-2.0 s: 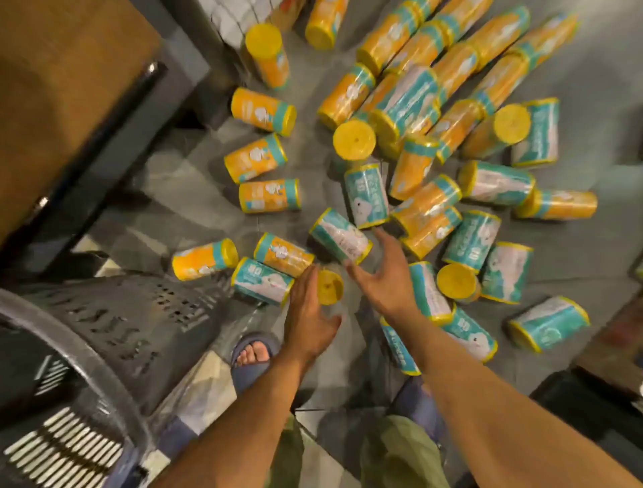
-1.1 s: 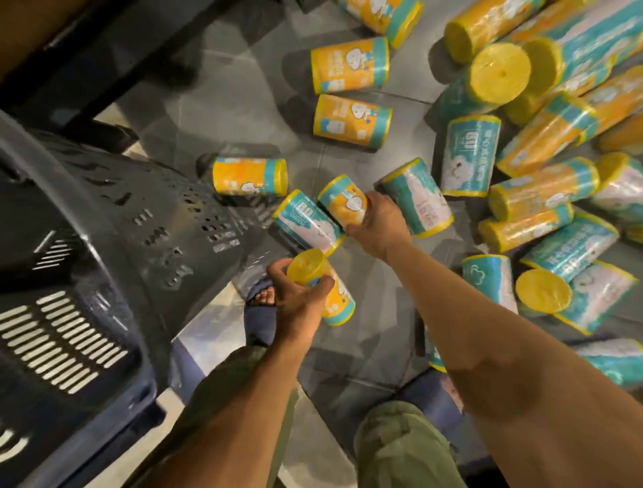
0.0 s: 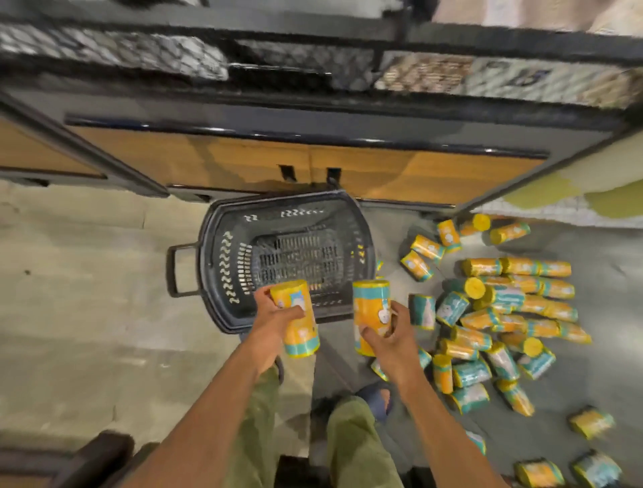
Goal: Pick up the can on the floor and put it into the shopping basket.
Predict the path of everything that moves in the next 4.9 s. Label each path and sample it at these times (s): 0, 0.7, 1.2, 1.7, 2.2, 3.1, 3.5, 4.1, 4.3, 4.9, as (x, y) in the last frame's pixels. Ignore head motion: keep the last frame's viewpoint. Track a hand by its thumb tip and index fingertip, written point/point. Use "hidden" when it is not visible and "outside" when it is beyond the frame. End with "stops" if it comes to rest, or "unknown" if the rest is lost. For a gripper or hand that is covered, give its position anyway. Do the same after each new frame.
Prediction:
orange can with yellow lid: (295, 318) (249, 256) (262, 251) (261, 245) (259, 252) stops
orange can with yellow lid: (372, 317) (276, 246) (283, 249) (278, 246) stops
orange can with yellow lid: (363, 257) (363, 257) (363, 257) (363, 257) (363, 257) (363, 257) (363, 257) (367, 255) (358, 258) (378, 259)
left hand: (307, 315)/(281, 293) (253, 249)/(237, 241) (267, 252)/(249, 247) (260, 250)/(249, 244) (242, 272)/(227, 254) (406, 440)/(397, 379) (453, 355)/(443, 318) (395, 268)/(393, 253) (375, 270)/(379, 253) (395, 271)/(392, 258)
right hand: (364, 330)/(383, 306) (268, 255)/(278, 245) (276, 255)/(285, 249) (273, 255)/(283, 246) (268, 272)/(290, 251) (473, 486)/(523, 470) (488, 401)/(519, 389) (423, 288)/(437, 280) (411, 280)/(425, 269) (415, 276)/(426, 274)

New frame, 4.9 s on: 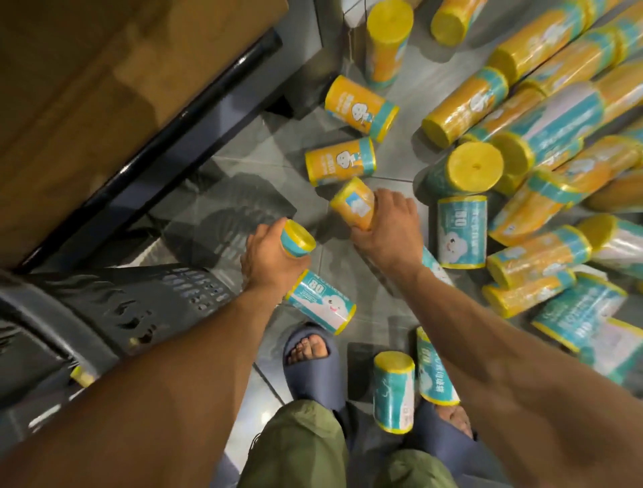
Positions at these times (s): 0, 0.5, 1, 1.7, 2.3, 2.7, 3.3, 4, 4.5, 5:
orange can with yellow lid: (291, 241) (301, 475) outside (100, 385) (131, 335) (132, 346) stops
orange can with yellow lid: (357, 204) outside hidden (121, 361) (161, 325) stops
orange can with yellow lid: (539, 257) (539, 257) (539, 257) (539, 257) (539, 257) (539, 257) (539, 257) (539, 257) (556, 252) (623, 397)
orange can with yellow lid: (522, 348) (522, 348) (522, 348) (522, 348) (522, 348) (522, 348) (522, 348) (522, 348) (511, 343) outside
left hand: (312, 257)/(294, 235) outside/(226, 444) unknown

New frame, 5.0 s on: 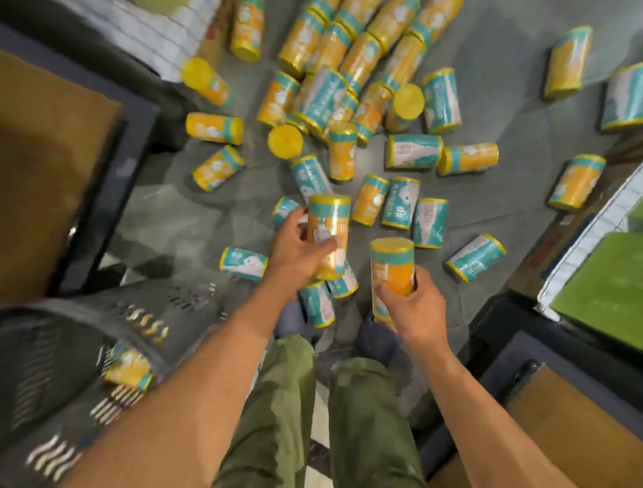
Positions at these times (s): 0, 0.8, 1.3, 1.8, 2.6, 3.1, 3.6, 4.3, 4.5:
orange can with yellow lid: (328, 236) outside (50, 471) (128, 374) (112, 392) stops
orange can with yellow lid: (392, 281) outside (69, 402) (149, 319) (134, 315) (135, 326) stops
left hand: (335, 246)/(314, 220) outside (15, 486)/(16, 479) (113, 376)/(108, 383) (104, 395)/(96, 402) outside unknown
right hand: (378, 285)/(395, 281) outside (52, 417)/(74, 393) (140, 329)/(154, 309) (135, 322)/(138, 298) outside/(63, 439) unknown

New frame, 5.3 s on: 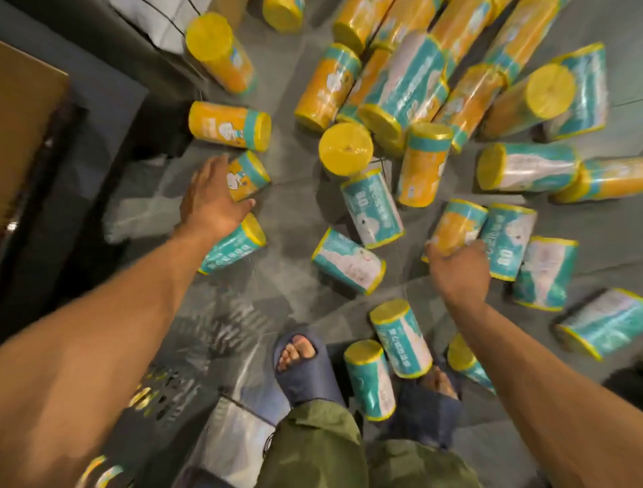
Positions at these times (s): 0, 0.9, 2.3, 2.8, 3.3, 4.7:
orange can with yellow lid: (242, 177) (214, 369) outside (182, 473) outside outside
orange can with yellow lid: (454, 231) (486, 378) (167, 476) (192, 448) (162, 486) (164, 477)
left hand: (252, 204)/(222, 161) (240, 433)/(179, 375) outside outside outside unknown
right hand: (431, 240)/(463, 252) outside/(501, 423) outside outside/(160, 472) outside unknown

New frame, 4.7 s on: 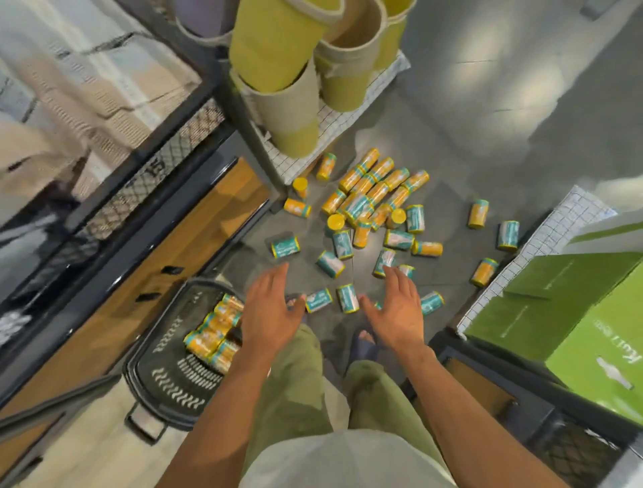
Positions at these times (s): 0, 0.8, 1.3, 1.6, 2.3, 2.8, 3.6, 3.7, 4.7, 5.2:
orange can with yellow lid: (297, 207) (297, 207) (300, 205) (313, 211) (293, 280) (211, 390) (220, 342) (230, 339) (239, 334) (240, 335)
orange can with yellow lid: (362, 233) (362, 233) (365, 228) (362, 232) (348, 266) (252, 340) (239, 324) (244, 322) (250, 323) (250, 323)
left hand: (303, 293)/(285, 264) (313, 211)/(311, 199) (301, 214)/(308, 202) (316, 219)/(315, 208) (295, 269)/(289, 267) (207, 385)/(197, 384) (219, 335)/(213, 341) (229, 332)/(222, 337) (241, 335)/(227, 333) (214, 365)/(205, 356)
right hand: (361, 293)/(388, 269) (355, 223)/(372, 225) (355, 229)/(366, 230) (354, 234)/(363, 234) (340, 272)/(349, 265) (243, 350)/(247, 340) (232, 332)/(235, 321) (237, 330)/(242, 319) (247, 328)/(248, 319) (229, 342)/(231, 329)

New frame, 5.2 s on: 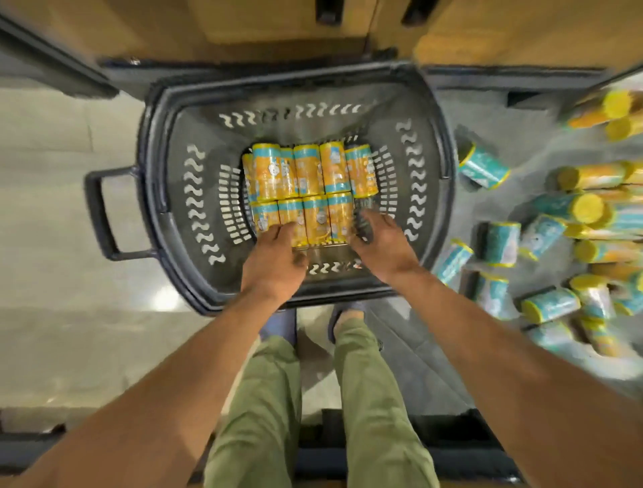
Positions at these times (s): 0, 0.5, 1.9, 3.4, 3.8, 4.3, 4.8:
orange can with yellow lid: (599, 109) (599, 109) (599, 109) outside outside (303, 227) (297, 217)
orange can with yellow lid: (636, 283) (636, 283) (636, 283) outside outside (387, 208) (360, 218)
left hand: (299, 254)/(292, 222) outside outside outside outside (326, 235)/(290, 220) (307, 232)/(285, 210)
right hand: (350, 241)/(362, 221) outside outside outside outside (370, 217)/(383, 217) (346, 228)/(369, 213)

